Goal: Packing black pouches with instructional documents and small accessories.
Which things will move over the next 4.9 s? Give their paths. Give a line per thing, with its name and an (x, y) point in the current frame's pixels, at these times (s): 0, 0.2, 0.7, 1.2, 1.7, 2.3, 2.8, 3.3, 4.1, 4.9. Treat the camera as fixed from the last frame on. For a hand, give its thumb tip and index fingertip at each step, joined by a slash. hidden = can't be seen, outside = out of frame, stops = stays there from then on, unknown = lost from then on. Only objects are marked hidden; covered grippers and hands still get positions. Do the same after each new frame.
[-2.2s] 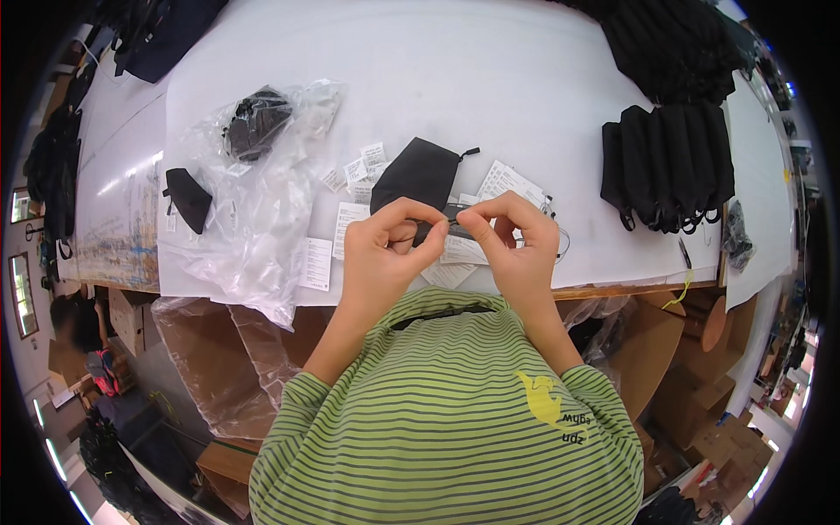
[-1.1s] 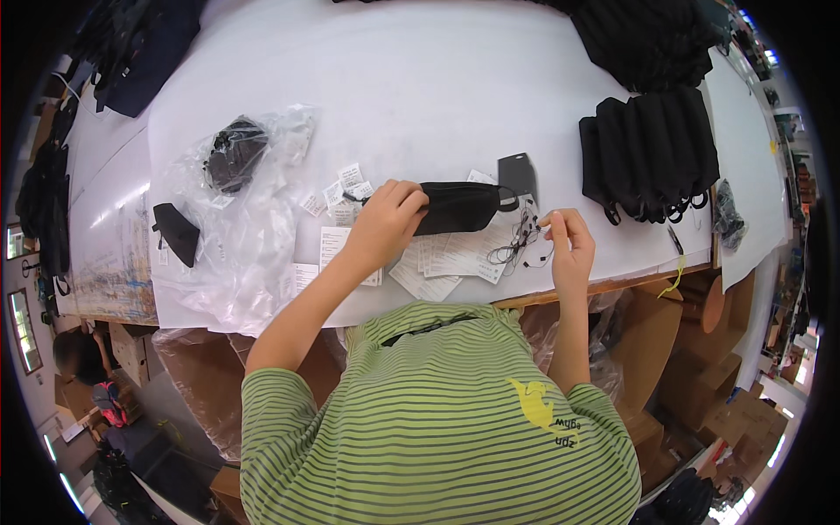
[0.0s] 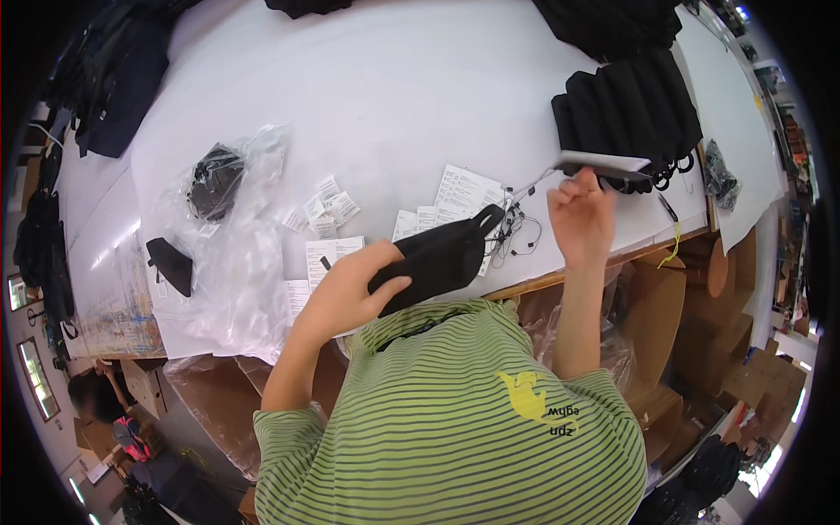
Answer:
black zippered pouch: (430, 262) (452, 277) (448, 280) (430, 287) (415, 271) (422, 235) (424, 233) (406, 233) (383, 220) (320, 274)
black hang tag with string: (601, 163) (551, 155) (530, 156) hidden hidden hidden hidden hidden hidden hidden
small white sachet: hidden hidden hidden hidden hidden (346, 196) (320, 173) (404, 217) (396, 217) hidden
left hand: (406, 282)/(397, 267) (423, 299)/(415, 283) (421, 306)/(415, 288) (422, 306)/(425, 289) (354, 208)/(341, 194) (348, 200)/(339, 182) (329, 171)/(323, 161) (372, 191)/(373, 179) (331, 255)/(319, 179) (295, 260)/(291, 256)
right hand: (615, 177)/(588, 179) (557, 167)/(543, 176) (536, 162)/(530, 187) (450, 300)/(462, 291) (461, 287)/(460, 273) (477, 255)/(475, 240) (472, 250)/(475, 236) (446, 244)/(449, 234) (455, 251)/(443, 228) (401, 311)/(406, 297)

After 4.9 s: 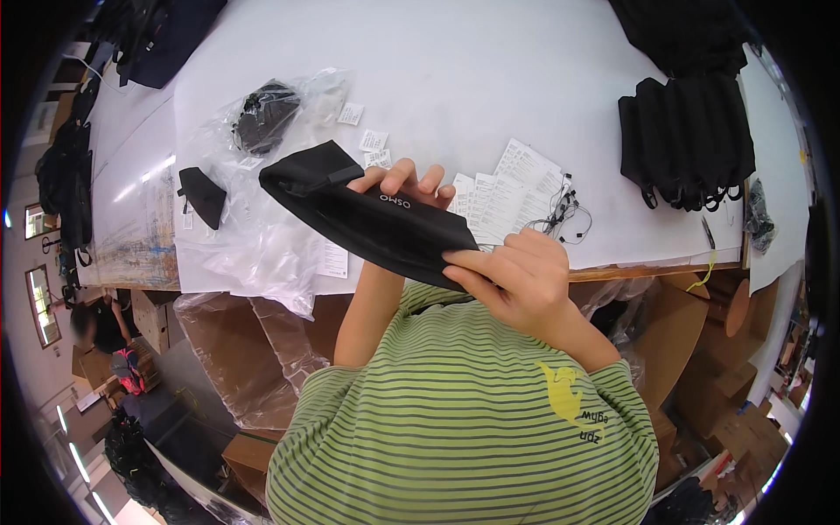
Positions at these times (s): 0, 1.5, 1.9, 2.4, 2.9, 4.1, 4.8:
black zippered pouch: (374, 218) (403, 177) (457, 201) (404, 167) (456, 222) (741, 178) (700, 148)
stack of black pouches: (685, 139) (685, 139) (685, 139) (685, 139) (685, 139) (685, 139) (663, 139)
left hand: (346, 201)/(345, 194) (392, 182)/(404, 167) (458, 192)/(455, 171) (389, 146)/(406, 141) (461, 221)/(456, 189) (633, 160)/(613, 136) (631, 130)/(596, 130)
right hand: (452, 272)/(461, 257) (487, 220)/(488, 204) (511, 151)/(513, 137) (468, 248)/(465, 239) (590, 103)/(604, 86) (709, 244)/(738, 212) (696, 174)/(692, 170)

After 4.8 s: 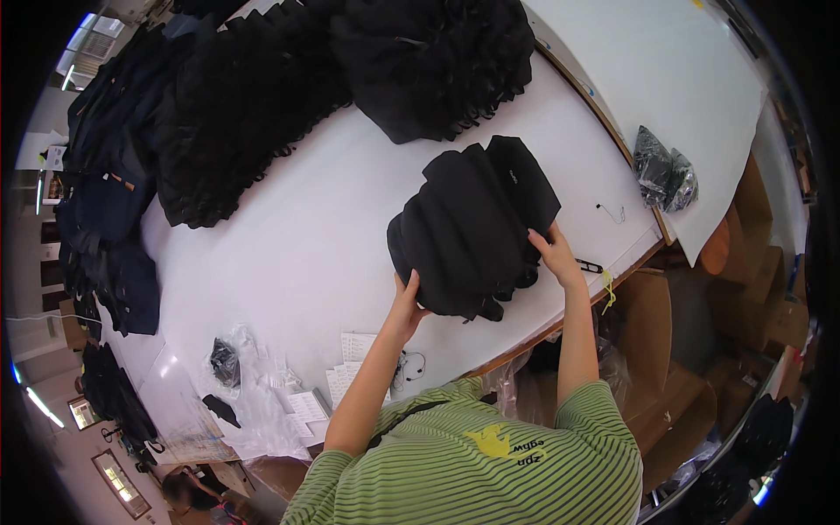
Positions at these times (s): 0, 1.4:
stack of black pouches: (466, 230) (508, 139)
left hand: (414, 267)/(410, 260) (411, 345)/(416, 342)
right hand: (525, 230)/(535, 210) (577, 248)/(587, 229)

